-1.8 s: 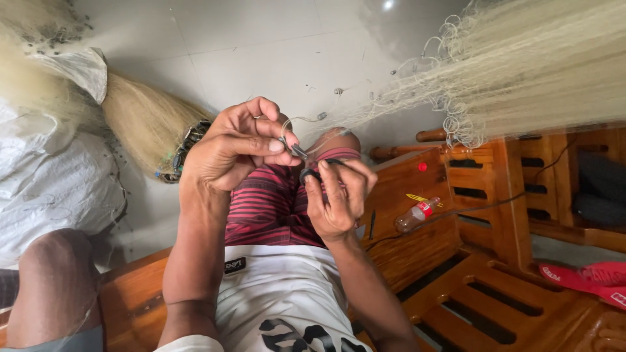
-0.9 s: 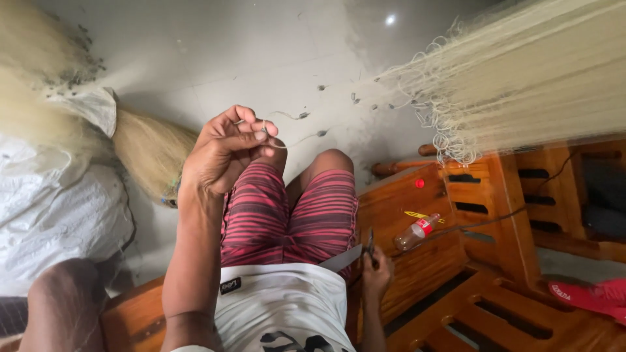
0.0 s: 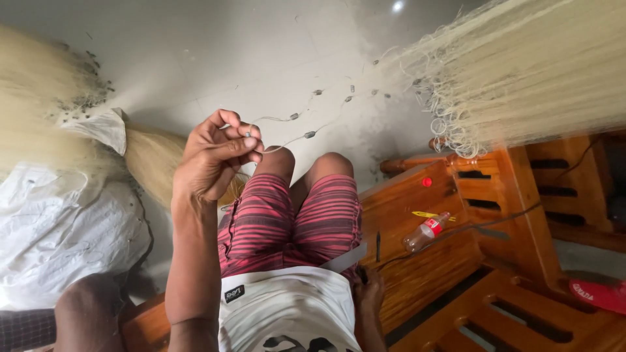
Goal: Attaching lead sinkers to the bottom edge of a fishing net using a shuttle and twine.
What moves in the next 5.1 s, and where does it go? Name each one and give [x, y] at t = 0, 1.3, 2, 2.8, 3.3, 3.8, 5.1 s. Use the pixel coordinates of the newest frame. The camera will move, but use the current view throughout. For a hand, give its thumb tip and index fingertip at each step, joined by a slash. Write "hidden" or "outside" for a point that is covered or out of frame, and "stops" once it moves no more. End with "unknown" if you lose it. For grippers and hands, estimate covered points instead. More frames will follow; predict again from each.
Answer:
steel-bladed knife: [347, 259] [353, 276] stops
fishing net edge line with lead sinkers: [293, 116] [301, 162] [311, 159] [309, 166] [312, 172] [348, 194] [306, 166]
left hand: [253, 144]/[238, 128] [262, 187]/[254, 167] [280, 184]/[283, 176] [265, 183]/[264, 171] [280, 193]/[280, 187] [295, 173]/[304, 183] [292, 206]/[271, 198]
right hand: [358, 278]/[356, 267] [327, 222]/[316, 220] [318, 202]/[317, 200] [302, 204]/[301, 200] [315, 210]/[313, 205] [317, 215]/[315, 211] [321, 212]/[317, 206]

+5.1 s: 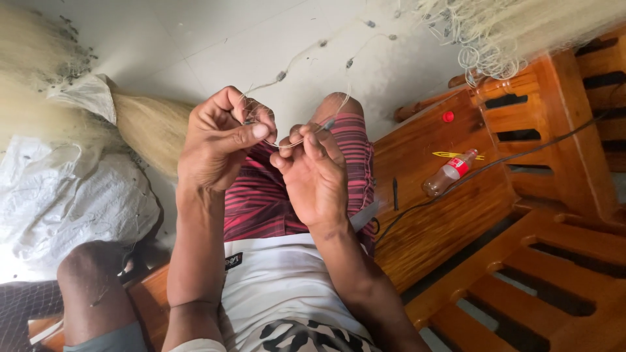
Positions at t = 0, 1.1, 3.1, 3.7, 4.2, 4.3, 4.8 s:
black netting shuttle: [395, 193] [397, 194] hidden [293, 147] [336, 173] [357, 181] [385, 186]
fishing net edge line with lead sinkers: [281, 76] [258, 78] [221, 131] [250, 82] stops
left hand: [269, 130]/[243, 122] [239, 135]/[215, 125] [233, 147]/[213, 132] [238, 138]/[216, 128] stops
right hand: [308, 137]/[302, 130] [398, 197]/[397, 197] [82, 123]/[23, 96] [279, 160]/[291, 143] [321, 182]/[339, 169] [341, 191]/[362, 179] [385, 196]/[396, 184]

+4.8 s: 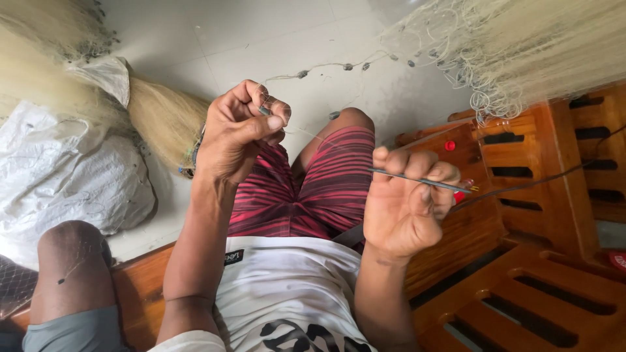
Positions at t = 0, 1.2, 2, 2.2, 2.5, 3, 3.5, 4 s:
black netting shuttle: [421, 180] [393, 206] [391, 210] [393, 211] [395, 211] [380, 204] [311, 148] [291, 140]
left hand: [281, 125]/[261, 110] [290, 127]/[267, 109] [287, 127]/[265, 106] [287, 128]/[263, 108] [286, 128]/[261, 106] [283, 128]/[258, 109] [266, 129]/[244, 111] [272, 136]/[251, 116]
right hand: [418, 190]/[431, 179] [384, 212]/[392, 204] [385, 217]/[390, 209] [386, 217]/[392, 209] [389, 217]/[395, 208] [382, 209]/[383, 198] [312, 148]/[311, 137] [302, 145]/[294, 132]

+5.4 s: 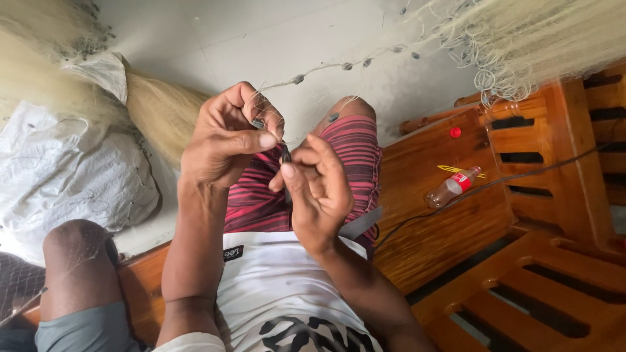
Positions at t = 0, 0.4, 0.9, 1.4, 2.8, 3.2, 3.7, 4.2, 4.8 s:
black netting shuttle: [286, 159] [291, 154] [297, 157] [303, 149] hidden [333, 230] [343, 216] [260, 255] [318, 145]
fishing net edge line with lead sinkers: [298, 79] [297, 76] [300, 78] [298, 75] [290, 77] [269, 73] [293, 79] [288, 83] [285, 68]
left hand: [277, 143]/[250, 121] [284, 142]/[253, 120] [285, 142]/[256, 120] [281, 134]/[255, 117] [275, 130]/[243, 122] [264, 132]/[229, 125] [269, 117]/[251, 112] [281, 167]/[247, 131] [268, 115]/[245, 111]
right hand: [290, 167]/[309, 138] [296, 158]/[291, 140] [303, 157]/[303, 136] [305, 185]/[309, 164] [294, 234]/[288, 224] [316, 229]/[308, 224] [325, 220]/[318, 213] [243, 259]/[235, 228] [328, 149]/[320, 130]

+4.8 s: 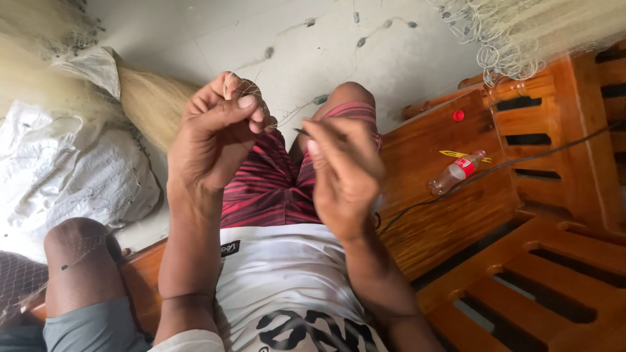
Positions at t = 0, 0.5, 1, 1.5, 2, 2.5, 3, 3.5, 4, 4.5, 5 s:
black netting shuttle: [307, 135] [287, 131] [292, 135] [297, 138] [302, 142] stops
fishing net edge line with lead sinkers: [269, 53] [285, 67] [294, 73] [284, 66] stops
left hand: [255, 104]/[230, 101] [269, 122]/[249, 111] [282, 128]/[260, 119] [271, 121]/[248, 113] [267, 126]/[243, 116] [268, 131]/[246, 120] stops
right hand: [318, 138]/[309, 119] [301, 138]/[295, 124] [274, 139]/[276, 120] [357, 164]/[348, 151] [313, 146]/[305, 130] [300, 142]/[299, 134] [298, 145]/[300, 137] [303, 143]/[308, 140] stops

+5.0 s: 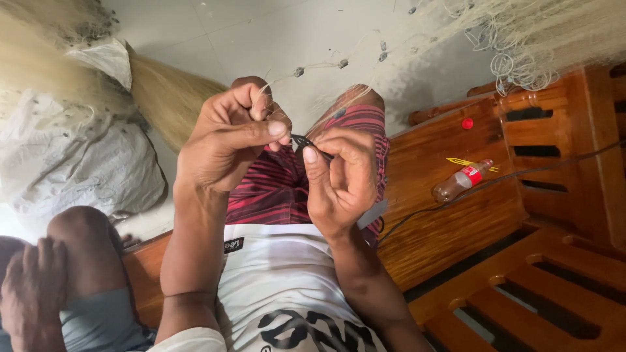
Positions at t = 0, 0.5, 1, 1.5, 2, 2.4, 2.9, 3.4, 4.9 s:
black netting shuttle: [313, 148] [306, 138] [398, 153] [335, 161] [364, 191] [357, 213] hidden hidden [345, 172]
fishing net edge line with lead sinkers: [298, 71] [301, 69] [293, 67] [284, 67] [283, 71] [289, 80] [302, 109] [283, 95] [285, 90]
left hand: [284, 132]/[262, 121] [291, 122]/[266, 119] [278, 118]/[254, 114] [272, 124]/[243, 117] [270, 132]/[246, 121] [276, 138]/[252, 131] [289, 164]/[269, 153] [263, 147]/[243, 138] [285, 141]/[243, 134]
right hand: [312, 148]/[320, 144] [306, 149]/[310, 139] [391, 164]/[384, 152] [314, 157]/[313, 153] [344, 187]/[337, 183] [336, 213]/[328, 206] [298, 235]/[287, 237] [277, 226]/[264, 228] [340, 177]/[342, 150]

